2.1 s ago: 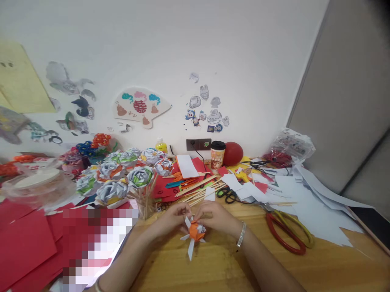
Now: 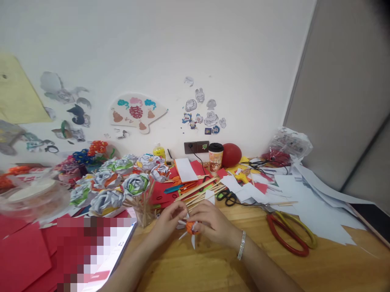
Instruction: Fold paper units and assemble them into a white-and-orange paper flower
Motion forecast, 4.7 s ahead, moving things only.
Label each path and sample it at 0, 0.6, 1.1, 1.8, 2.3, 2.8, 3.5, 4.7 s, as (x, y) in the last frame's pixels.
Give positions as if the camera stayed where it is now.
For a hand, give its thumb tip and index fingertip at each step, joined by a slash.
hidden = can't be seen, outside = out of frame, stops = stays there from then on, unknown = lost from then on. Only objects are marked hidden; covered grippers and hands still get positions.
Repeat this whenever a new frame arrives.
white-and-orange paper flower: (191, 227) (196, 219) (195, 222) (194, 234) (194, 236) (195, 236) (192, 230) (191, 219)
left hand: (189, 210)/(186, 214) (193, 213)/(194, 208) (193, 213)/(195, 212) (197, 220)/(192, 223) (192, 225)/(191, 229) (193, 227)/(191, 229) (196, 213)/(191, 221) (191, 207)/(191, 209)
right hand: (194, 223)/(186, 221) (199, 209)/(200, 206) (198, 212)/(199, 211) (195, 222)/(197, 220) (195, 225)/(195, 226) (198, 226)/(194, 226) (195, 219)/(189, 220) (196, 208)/(194, 206)

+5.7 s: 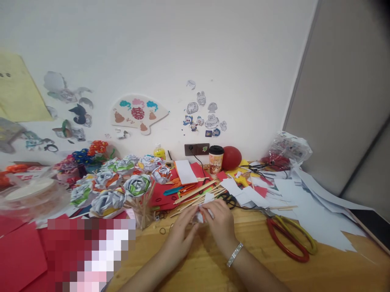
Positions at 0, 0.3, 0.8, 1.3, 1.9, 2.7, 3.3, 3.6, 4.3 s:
white-and-orange paper flower: (200, 217) (202, 229) (200, 221) (196, 220) (193, 219) (195, 231) (197, 242) (195, 240) (194, 239)
left hand: (197, 224)/(200, 207) (200, 225)/(202, 213) (192, 221)/(196, 212) (192, 215)/(192, 213) (189, 214)/(188, 209) (195, 220)/(192, 221) (199, 231)/(194, 229) (197, 230)/(193, 231) (196, 222)/(190, 227)
right hand: (202, 207)/(199, 208) (199, 210)/(198, 214) (201, 209)/(200, 215) (198, 214)/(198, 209) (197, 213)/(193, 210) (195, 217)/(197, 218) (195, 231)/(196, 228) (194, 230)/(197, 229) (196, 227)/(189, 229)

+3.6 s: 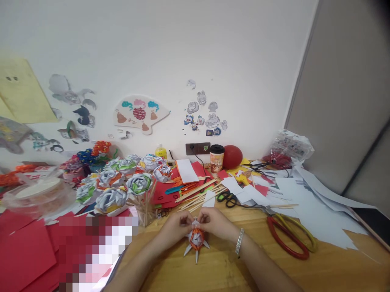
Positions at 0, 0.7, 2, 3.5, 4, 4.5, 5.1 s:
white-and-orange paper flower: (196, 237) (195, 236) (191, 230) (200, 214) (200, 213) (195, 233) (198, 233)
left hand: (198, 227)/(194, 228) (197, 219)/(192, 225) (192, 213)/(186, 218) (199, 225)/(201, 205) (197, 221)/(201, 204) (196, 219)/(194, 220) (199, 225)/(195, 223)
right hand: (195, 227)/(198, 226) (197, 224)/(190, 226) (191, 224)/(186, 226) (203, 206)/(201, 205) (203, 205)/(202, 204) (194, 221)/(197, 217) (198, 223)/(201, 219)

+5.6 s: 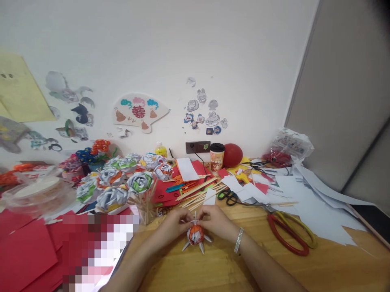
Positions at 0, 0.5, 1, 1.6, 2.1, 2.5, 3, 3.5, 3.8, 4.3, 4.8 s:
white-and-orange paper flower: (196, 234) (195, 230) (192, 227) (186, 214) (195, 219) (196, 217) (198, 220) stops
right hand: (198, 223)/(198, 223) (198, 218)/(196, 218) (196, 220)/(189, 222) (202, 216)/(193, 216) (198, 208)/(199, 208) (200, 206)/(205, 209) (199, 206)/(200, 206) (201, 205)/(202, 206) (201, 205)/(201, 206) (200, 204)/(199, 205) (200, 206)/(198, 206)

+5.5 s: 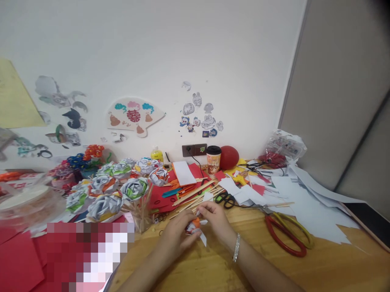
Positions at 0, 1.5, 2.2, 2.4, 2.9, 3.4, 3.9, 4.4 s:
left hand: (197, 230)/(200, 221) (197, 228)/(196, 210) (191, 216)/(192, 214) (189, 214)/(188, 214) (193, 219)/(193, 221) (200, 242)/(200, 217) (195, 229)/(200, 219) (199, 229)/(203, 217)
right hand: (199, 207)/(198, 210) (197, 210)/(198, 209) (197, 221)/(188, 211) (195, 219)/(187, 213) (194, 220)/(193, 214) (197, 212)/(198, 214) stops

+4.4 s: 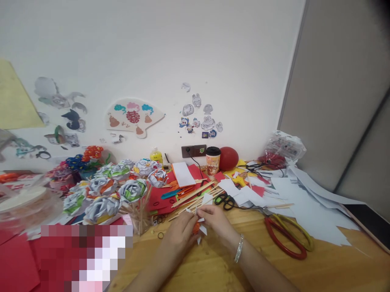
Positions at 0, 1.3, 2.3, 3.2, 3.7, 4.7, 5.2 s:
white-and-orange paper flower: (197, 229) (194, 232) (197, 246) (194, 241) (192, 235) (189, 235) (186, 233)
left hand: (198, 231)/(202, 218) (194, 223)/(191, 222) (194, 234)/(192, 235) (195, 224)/(190, 227) (194, 217)/(194, 223) (191, 217)/(188, 224) (189, 215)/(186, 223)
right hand: (196, 211)/(197, 215) (194, 219)/(197, 223) (196, 235)/(197, 233) (194, 229)/(191, 231) (193, 222)/(191, 224) (190, 227)/(186, 228) (186, 232)/(185, 231)

